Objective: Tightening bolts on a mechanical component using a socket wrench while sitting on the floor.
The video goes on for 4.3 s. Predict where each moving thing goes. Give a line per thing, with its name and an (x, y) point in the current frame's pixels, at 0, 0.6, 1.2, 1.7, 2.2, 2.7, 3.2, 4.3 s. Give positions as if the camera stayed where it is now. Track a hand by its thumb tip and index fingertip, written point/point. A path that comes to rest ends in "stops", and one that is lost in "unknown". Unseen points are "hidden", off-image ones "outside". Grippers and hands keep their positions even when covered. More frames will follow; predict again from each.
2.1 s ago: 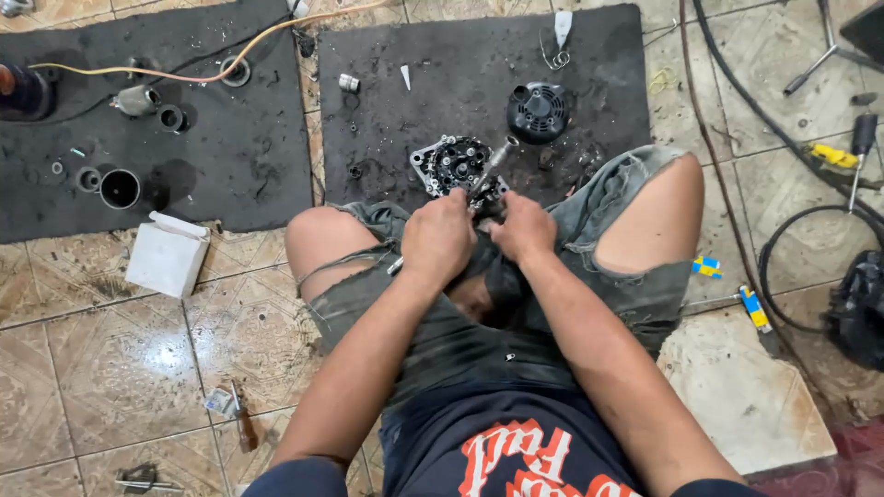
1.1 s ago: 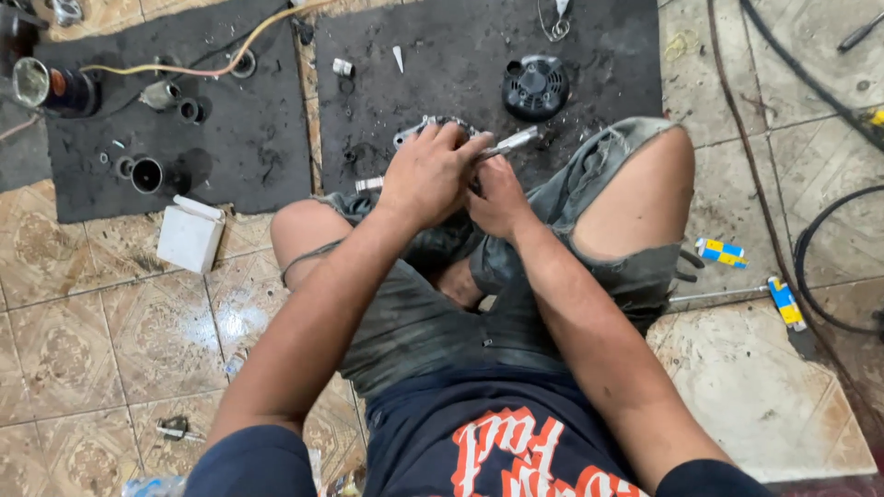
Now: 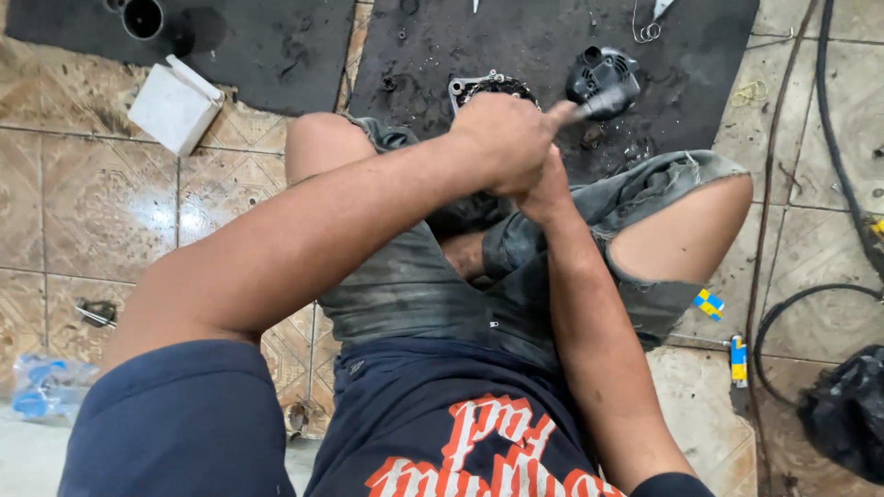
metal T-handle socket wrench: (522, 134) (534, 147) (519, 120) (528, 114) (524, 122) (526, 121) (539, 128) (526, 119)
silver and black alternator: (495, 108) (484, 104) (504, 100) (499, 102) (504, 104) (504, 103) (507, 107) (513, 112)
left hand: (533, 150)/(573, 106) (565, 163)/(546, 155) (516, 137)/(497, 138) (518, 138)/(495, 141) (513, 134)/(493, 136) (512, 149)/(488, 139) (515, 159)/(495, 152) (522, 114)/(530, 88)
right hand: (512, 145)/(505, 126) (508, 151)/(502, 153) (500, 160)/(502, 132) (492, 156)/(495, 134) (499, 136)/(496, 131) (500, 140)/(492, 127) (501, 143)/(497, 138) (491, 150)/(490, 136)

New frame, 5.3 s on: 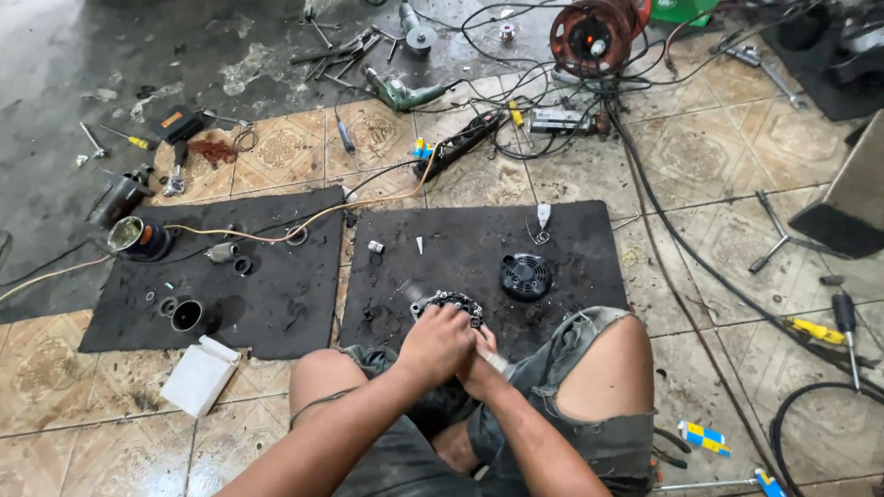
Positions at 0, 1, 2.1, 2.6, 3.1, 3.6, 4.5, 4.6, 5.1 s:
metal T-handle socket wrench: (454, 331) (456, 344) (459, 329) (469, 331) (473, 344) (459, 336) (458, 331) (463, 328) (474, 341)
left hand: (471, 341)/(467, 339) (436, 334)/(456, 334) (457, 339)/(467, 336) (458, 346)/(457, 328) (461, 328)/(471, 334) (505, 361)/(441, 324) (468, 343)/(455, 314) (460, 339)/(466, 317) (468, 324)/(475, 315)
right hand: (453, 362)/(450, 339) (457, 346)/(453, 337) (463, 348)/(465, 329) (467, 352)/(463, 338) (460, 357)/(464, 343) (457, 338)/(460, 330) (468, 325)/(458, 296) (457, 343)/(443, 305) (454, 356)/(462, 302)

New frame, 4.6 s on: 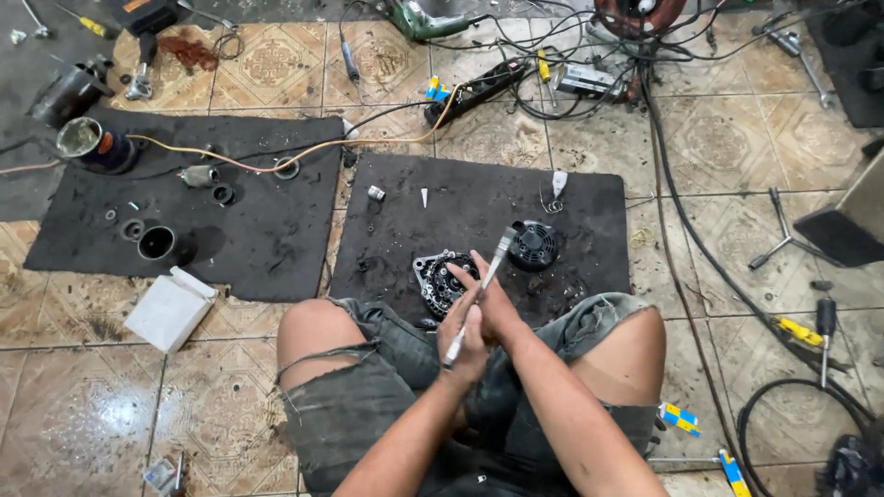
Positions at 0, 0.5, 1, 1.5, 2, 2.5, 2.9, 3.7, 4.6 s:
metal T-handle socket wrench: (478, 295) (481, 309) (485, 304) (479, 310) (414, 251) (390, 275) (412, 269) (431, 281) (412, 266)
left hand: (474, 308)/(481, 284) (477, 290)/(484, 282) (477, 287)/(457, 270) (487, 290)/(480, 281) (428, 250)/(421, 237) (402, 264)/(398, 262) (417, 262)/(413, 263) (457, 287)/(471, 279) (408, 269)/(398, 264)
right hand: (458, 307)/(449, 266) (450, 318)/(464, 264) (458, 298)/(457, 268) (448, 310)/(457, 270) (430, 315)/(450, 244) (470, 321)/(428, 287) (429, 298)/(425, 278) (415, 306)/(417, 276) (420, 284)/(417, 273)

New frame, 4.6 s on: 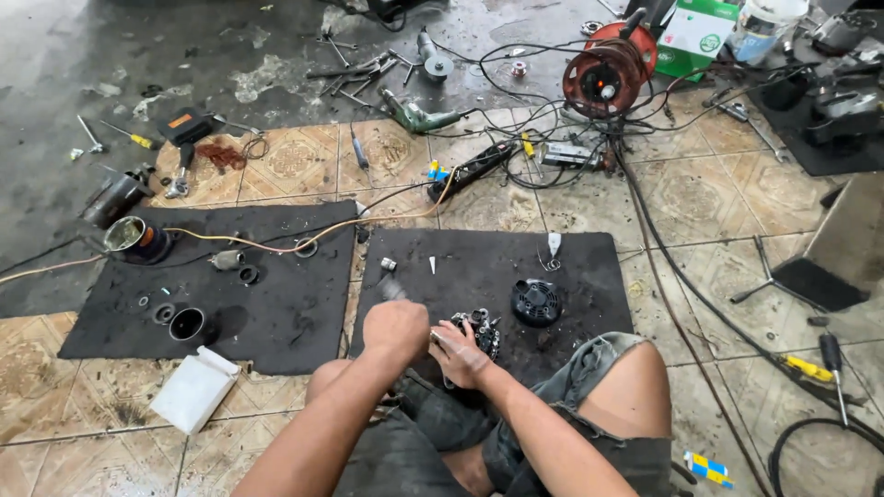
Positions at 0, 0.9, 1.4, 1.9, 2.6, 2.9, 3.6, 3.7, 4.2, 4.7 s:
left hand: (422, 331)/(412, 328) (454, 332)/(462, 327) (452, 337)/(457, 322) (441, 340)/(431, 324) (447, 343)/(431, 314) (442, 349)/(445, 338) (418, 331)/(424, 325) (424, 339)/(424, 328) (458, 352)/(424, 335) (438, 353)/(426, 331)
right hand: (432, 347)/(428, 337) (434, 358)/(434, 354) (433, 364)/(434, 351) (434, 362)/(430, 348) (438, 368)/(438, 359) (435, 367)/(428, 350) (425, 349)/(433, 348) (426, 345)/(425, 343) (431, 346)/(429, 338) (433, 348)/(433, 343)

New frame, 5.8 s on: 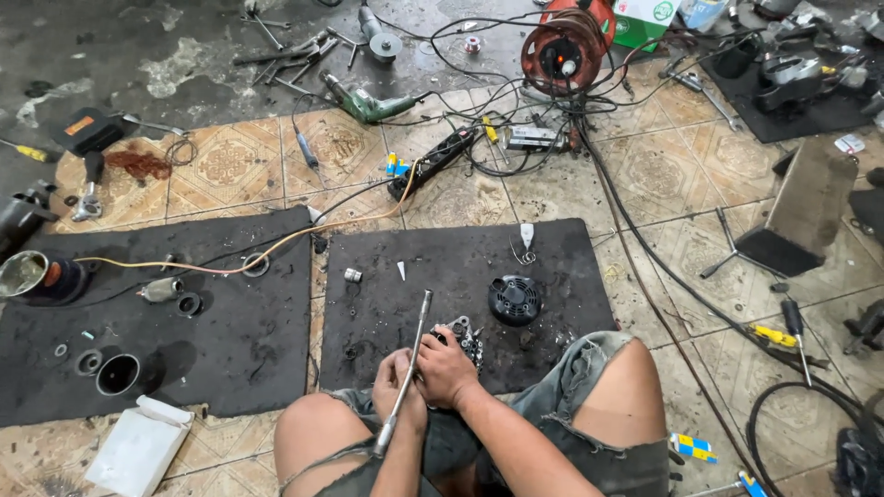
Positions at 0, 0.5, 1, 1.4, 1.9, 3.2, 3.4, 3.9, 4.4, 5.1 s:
left hand: (400, 354)/(410, 351) (405, 361)/(420, 348) (412, 378)/(413, 358) (407, 357)/(424, 356) (432, 376)/(402, 348) (400, 362)/(406, 352) (416, 376)/(414, 355) (407, 355)/(406, 345) (400, 351)/(415, 366) (397, 357)/(413, 351)

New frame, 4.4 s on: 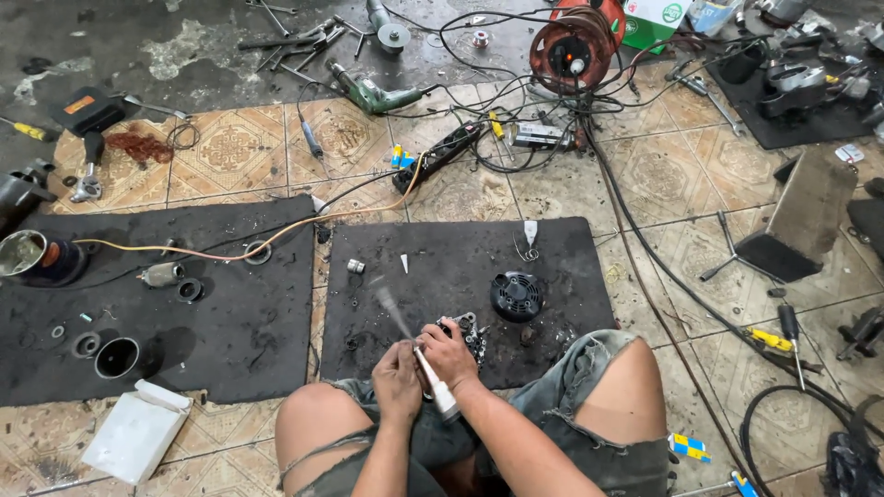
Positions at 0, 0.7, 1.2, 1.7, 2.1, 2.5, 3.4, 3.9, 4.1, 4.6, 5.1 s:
metal T-handle socket wrench: (417, 349) (410, 350) (413, 346) (411, 357) (415, 346) (413, 349) (408, 341) (408, 341) (412, 350) (421, 345) (445, 373)
left hand: (405, 343)/(419, 357) (402, 348)/(418, 343) (415, 359)/(415, 341) (405, 343)/(420, 349) (407, 358)/(414, 341) (409, 356)/(409, 340) (420, 330)/(405, 336) (426, 344)/(406, 324) (430, 355)/(435, 336) (440, 350)/(433, 346) (458, 391)/(462, 358)
right hand: (418, 350)/(418, 349) (414, 352)/(417, 353) (413, 356)/(415, 351) (416, 356)/(415, 352) (413, 356)/(416, 350) (412, 357)/(413, 347) (421, 353)/(417, 351) (420, 367)/(419, 350) (415, 365)/(420, 353) (428, 360)/(432, 325) (467, 397)/(424, 356)

